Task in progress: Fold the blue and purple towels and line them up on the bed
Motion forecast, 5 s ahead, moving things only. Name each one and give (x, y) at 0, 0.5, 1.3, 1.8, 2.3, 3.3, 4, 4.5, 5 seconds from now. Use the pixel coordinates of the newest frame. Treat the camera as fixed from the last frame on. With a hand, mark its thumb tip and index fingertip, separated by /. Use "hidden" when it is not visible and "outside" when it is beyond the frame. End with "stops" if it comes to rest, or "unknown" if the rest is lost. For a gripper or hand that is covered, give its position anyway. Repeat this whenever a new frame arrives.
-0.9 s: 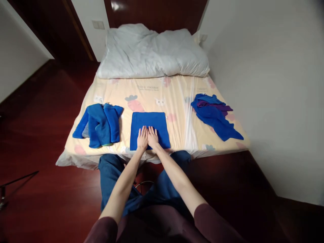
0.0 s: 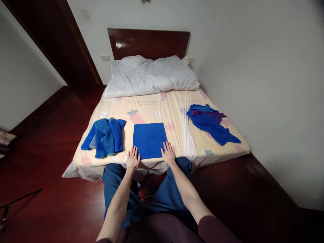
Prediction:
left hand: (140, 155)/(138, 147) (130, 166)/(130, 158) (136, 158)/(139, 154) (132, 159)/(136, 156) (135, 155)/(134, 156) (135, 153)/(134, 155) (140, 165)/(141, 155) (141, 160)/(141, 151) (140, 158)/(140, 149)
right hand: (162, 148)/(164, 142) (171, 156)/(172, 148) (169, 155)/(166, 149) (173, 157)/(167, 152) (170, 153)/(170, 156) (170, 151)/(170, 152) (168, 158)/(166, 151) (164, 159)/(161, 151) (164, 156)/(162, 150)

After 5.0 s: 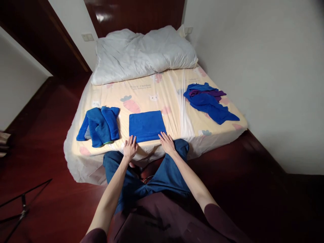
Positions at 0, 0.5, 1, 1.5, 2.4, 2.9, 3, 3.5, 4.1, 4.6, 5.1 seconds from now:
left hand: (137, 144)/(136, 136) (132, 141)/(136, 136) (131, 147)/(136, 140) (132, 147)/(136, 143) (130, 140)/(130, 139) (130, 139)/(130, 139) (130, 139)/(130, 139) (130, 139)/(130, 139) (140, 149)/(142, 142) (141, 145)/(141, 137) (136, 141)/(140, 135)
right hand: (161, 140)/(158, 134) (163, 137)/(158, 133) (166, 142)/(160, 137) (167, 141)/(161, 138) (167, 136)/(166, 135) (166, 134)/(166, 134) (166, 133)/(166, 134) (166, 133)/(166, 133) (164, 142)/(163, 134) (160, 142)/(157, 135) (163, 137)/(158, 132)

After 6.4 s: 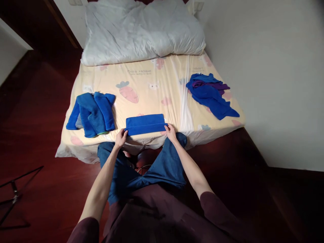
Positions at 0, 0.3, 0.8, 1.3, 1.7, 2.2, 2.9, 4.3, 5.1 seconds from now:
left hand: (128, 131)/(127, 131) (127, 130)/(127, 131) (127, 129)/(127, 129) (127, 131)/(126, 132) (128, 132)/(125, 127) (133, 137)/(135, 128) (130, 132)/(134, 126) (127, 130)/(127, 129) (128, 132)/(129, 125)
right hand: (165, 126)/(164, 126) (165, 125)/(164, 126) (165, 125)/(164, 125) (165, 125)/(164, 125) (165, 127)/(167, 121) (161, 131)/(157, 125) (161, 129)/(157, 122) (163, 124)/(165, 127) (163, 127)/(160, 120)

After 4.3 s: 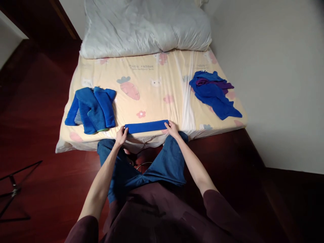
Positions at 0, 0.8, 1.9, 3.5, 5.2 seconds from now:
blue towel: (146, 126) (146, 126) (147, 126) (117, 108) (114, 104)
left hand: (128, 128)/(127, 126) (129, 130)/(129, 122) (135, 132)/(134, 134) (101, 102)/(99, 96) (112, 125)/(109, 114)
right hand: (165, 122)/(167, 126) (164, 126)/(162, 118) (162, 126)/(157, 123) (119, 125)/(120, 120) (135, 126)/(140, 111)

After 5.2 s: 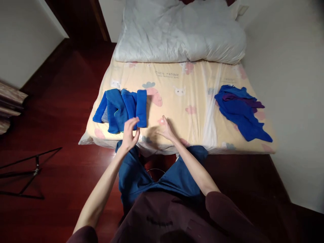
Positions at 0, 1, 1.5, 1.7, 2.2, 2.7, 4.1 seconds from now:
blue towel with white tag: (242, 118) (242, 118) (245, 112) (246, 122) (227, 134) (214, 146) (167, 194)
right hand: (156, 132)/(163, 118) (244, 138)/(247, 133) (244, 134)/(240, 130) (230, 136)/(225, 133) (198, 149)/(194, 147) (186, 169)/(181, 162) (220, 180)/(211, 175)

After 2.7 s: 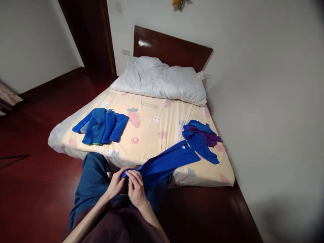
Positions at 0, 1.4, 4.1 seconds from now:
blue towel with white tag: (163, 164) (106, 199) (166, 129)
left hand: (127, 175)/(132, 170) (11, 192)/(34, 191) (117, 129)/(120, 128)
right hand: (132, 179)/(127, 171) (169, 201)/(163, 195) unknown

